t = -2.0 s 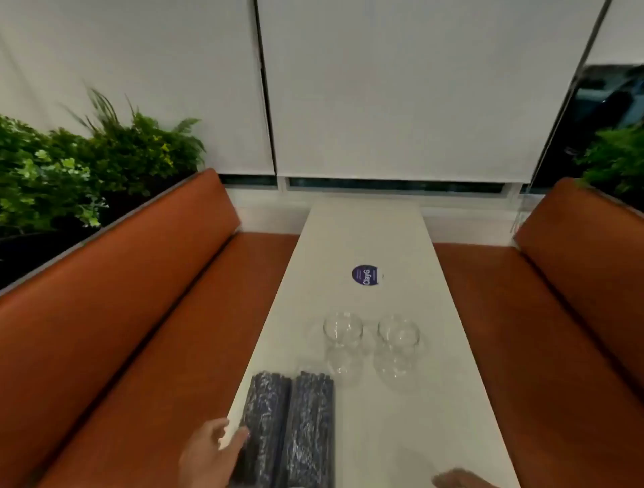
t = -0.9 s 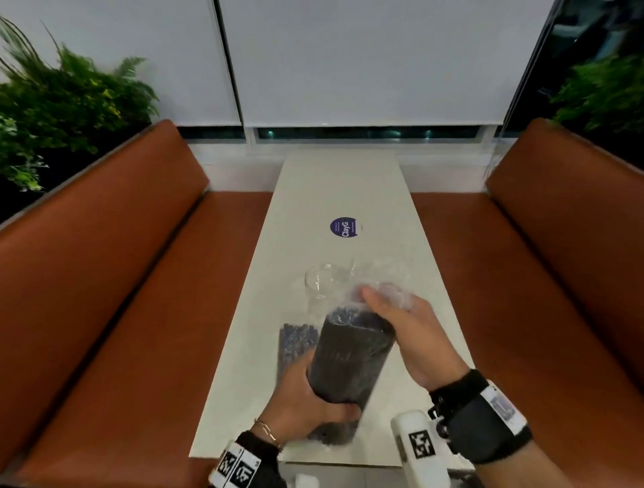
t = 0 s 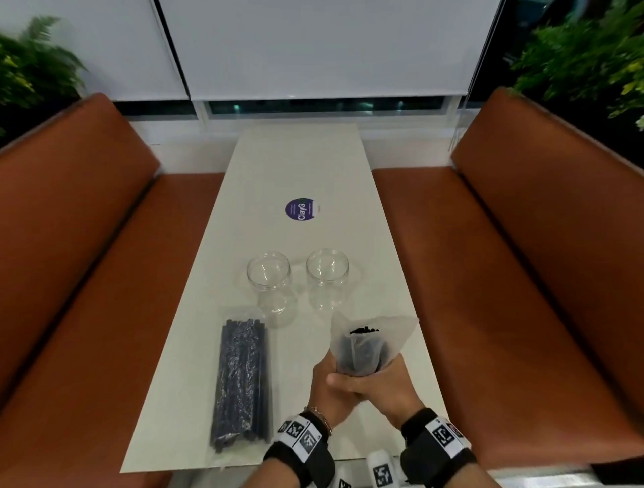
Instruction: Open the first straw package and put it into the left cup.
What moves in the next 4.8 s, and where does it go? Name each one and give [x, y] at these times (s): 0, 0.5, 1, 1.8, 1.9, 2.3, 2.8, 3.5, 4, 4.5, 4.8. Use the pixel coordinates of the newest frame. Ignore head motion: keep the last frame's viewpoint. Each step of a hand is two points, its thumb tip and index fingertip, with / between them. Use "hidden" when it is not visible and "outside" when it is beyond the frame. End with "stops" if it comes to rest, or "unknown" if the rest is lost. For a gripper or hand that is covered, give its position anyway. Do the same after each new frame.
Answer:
bundle of thin black straws: [359, 357] [364, 353] [359, 363] [365, 365] [366, 366] [343, 310] [220, 268] [252, 259] [239, 243] [264, 265] [264, 265]
narrow clear plastic wrapper: [362, 357] [363, 367] [360, 380] [361, 381] [357, 383] [328, 331] [200, 264] [202, 229] [209, 221] [235, 207] [192, 164]
left hand: [374, 377]/[366, 371] [400, 402]/[357, 323] [378, 382]/[359, 358] [380, 390]/[352, 354] [375, 378]/[354, 355] [344, 356]/[326, 319] [190, 294]/[200, 258] [221, 257]/[239, 227] [204, 181]/[187, 184] [257, 162]/[242, 167] [183, 89]/[171, 107]

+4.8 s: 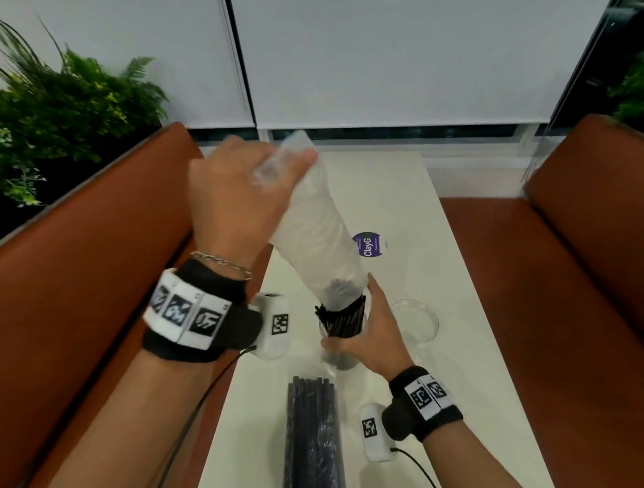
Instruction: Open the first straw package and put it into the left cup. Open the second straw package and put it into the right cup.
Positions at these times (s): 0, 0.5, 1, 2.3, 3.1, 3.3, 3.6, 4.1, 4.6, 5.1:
narrow clear plastic wrapper: [317, 229] [264, 343] [248, 445] [251, 449] [272, 473] stops
bundle of thick black straws: [313, 437] [313, 437] [313, 437] [321, 468] [412, 466] outside outside outside outside outside
wide clear plastic bag: [313, 434] [313, 434] [313, 434] [321, 465] [409, 451] outside outside [430, 468] [446, 483] outside
left hand: [313, 144]/[288, 160] [129, 292]/[156, 294] [126, 434]/[151, 481] [265, 419]/[237, 395] outside/[404, 422] outside/[428, 449] outside/[443, 479] [394, 473]/[366, 420] [389, 457]/[357, 377] [464, 425]/[466, 415]
right hand: [321, 341]/[366, 275] [356, 284]/[359, 315] [338, 345]/[346, 372] [302, 462]/[318, 455] outside/[416, 426] outside/[450, 435] [487, 432]/[458, 412] [481, 422]/[484, 414] [478, 430]/[479, 426] [467, 431]/[469, 423]

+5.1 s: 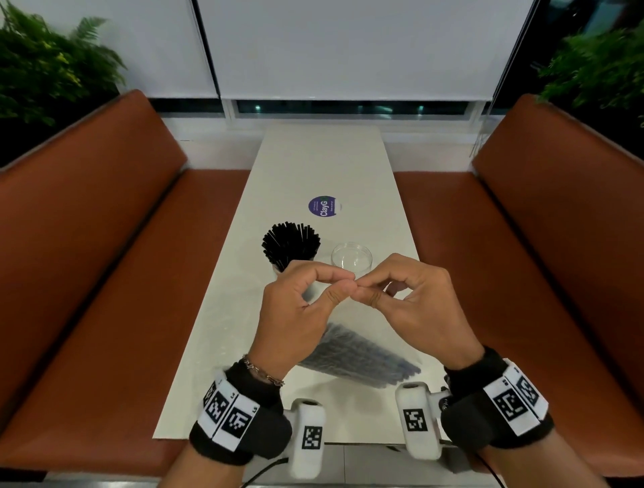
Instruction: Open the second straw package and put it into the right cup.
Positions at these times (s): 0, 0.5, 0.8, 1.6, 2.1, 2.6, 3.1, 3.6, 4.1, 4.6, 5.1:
bundle of thick black straws: [357, 357] [332, 349] [335, 346] [334, 333] [330, 340] [328, 343] [337, 345] [339, 341] [336, 341] [339, 355] [336, 354]
wide clear plastic bag: [357, 347] [344, 329] [344, 326] [343, 311] [356, 327] [354, 337] [358, 340] [359, 340] [349, 338] [339, 365] [333, 365]
left hand: [349, 283]/[350, 276] [295, 305]/[296, 305] [257, 319]/[257, 321] [349, 351]/[334, 317] [355, 371]/[336, 321] [358, 363]/[338, 336] [363, 379]/[346, 351] [359, 389]/[348, 344] [354, 382]/[346, 357] [344, 388]/[340, 359] [329, 386]/[336, 351]
right hand: [355, 291]/[357, 287] [375, 274]/[379, 275] [391, 272]/[389, 269] [414, 247]/[398, 248] [358, 358]/[347, 339] [355, 375]/[349, 358] [370, 358]/[362, 361] [354, 374]/[363, 329] [347, 363]/[395, 296] [342, 388]/[349, 328] [325, 390]/[342, 337]

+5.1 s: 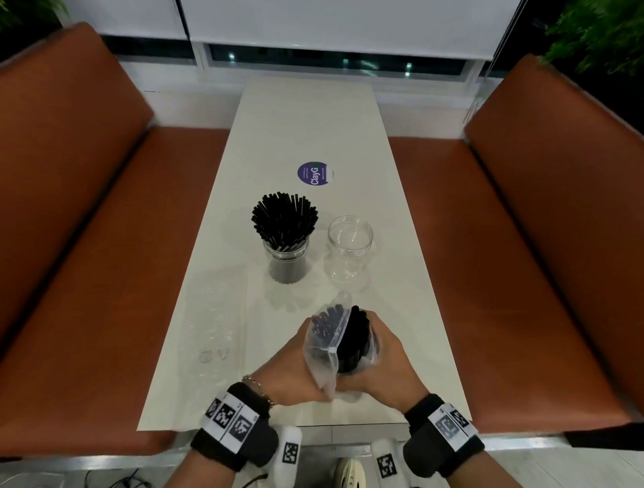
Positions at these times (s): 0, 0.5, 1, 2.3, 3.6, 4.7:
bundle of thick black straws: [340, 342] [347, 333] [350, 339] [364, 347] [256, 332] [344, 294]
wide clear plastic bag: [337, 354] [346, 347] [350, 358] [354, 376] [261, 373] [339, 292]
left hand: [335, 379]/[341, 339] [344, 327]/[325, 297] [323, 305]/[316, 316] [327, 314]/[335, 308] [223, 363]/[193, 342] [305, 319]/[329, 280]
right hand: [328, 380]/[344, 321] [327, 363]/[345, 320] [332, 368]/[354, 328] [340, 379]/[360, 336] [331, 253]/[363, 207] [354, 343]/[375, 279]

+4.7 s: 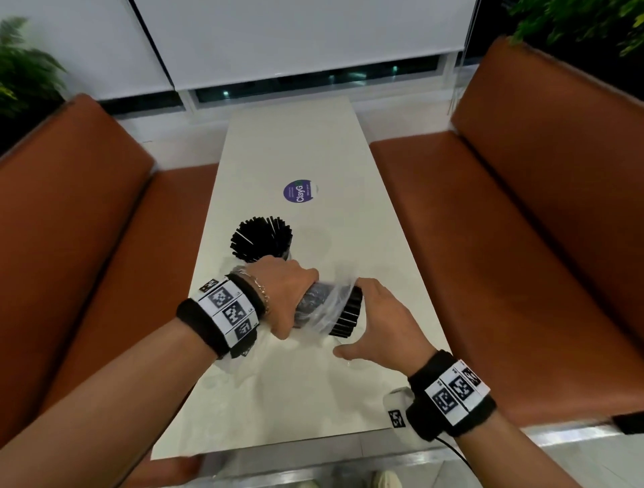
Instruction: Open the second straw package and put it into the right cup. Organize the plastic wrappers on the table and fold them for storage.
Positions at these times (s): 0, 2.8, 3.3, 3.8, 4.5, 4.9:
bundle of thick black straws: [317, 305] [336, 265] [337, 246] stops
wide clear plastic bag: [312, 304] hidden hidden [189, 338] [224, 375] [262, 400]
clear glass cup: hidden [342, 293] [340, 273] stops
right hand: [334, 352]/[349, 286] [318, 297]/[349, 250] [307, 217]/[321, 180] [304, 214]/[308, 205] [288, 351]/[281, 352] [318, 386]/[356, 367]

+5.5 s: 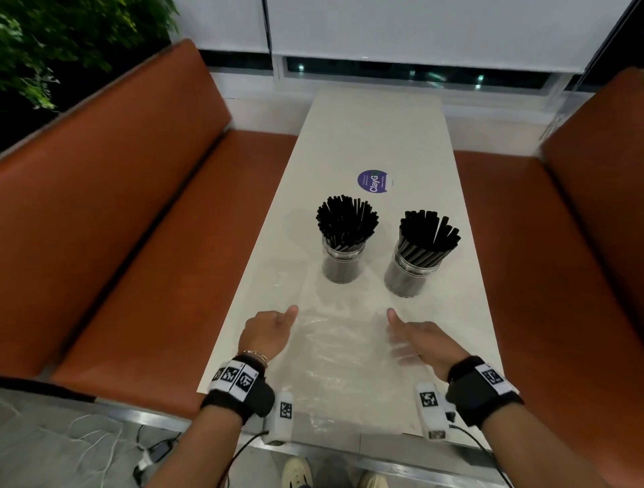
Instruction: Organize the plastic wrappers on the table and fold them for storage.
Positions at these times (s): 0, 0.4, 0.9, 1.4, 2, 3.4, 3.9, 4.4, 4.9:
wide clear plastic bag: [347, 367] [362, 369] [391, 378] [416, 388] [419, 388] [419, 393] [402, 383] [397, 383] [392, 385]
left hand: [292, 303]/[281, 338] [305, 316]/[303, 330] [330, 312]/[329, 313] [359, 352]/[362, 347] [364, 357]/[353, 343] [366, 342]/[370, 324] [335, 350]/[340, 365] [339, 397]/[322, 399] [357, 339]/[360, 346]
right hand: [388, 312]/[386, 335] [421, 314]/[415, 320] [473, 332]/[464, 338] [484, 353]/[487, 362] [487, 350]/[480, 351] [392, 319]/[394, 292] [398, 290]/[396, 288] [405, 279]/[402, 285] [358, 332]/[359, 298]

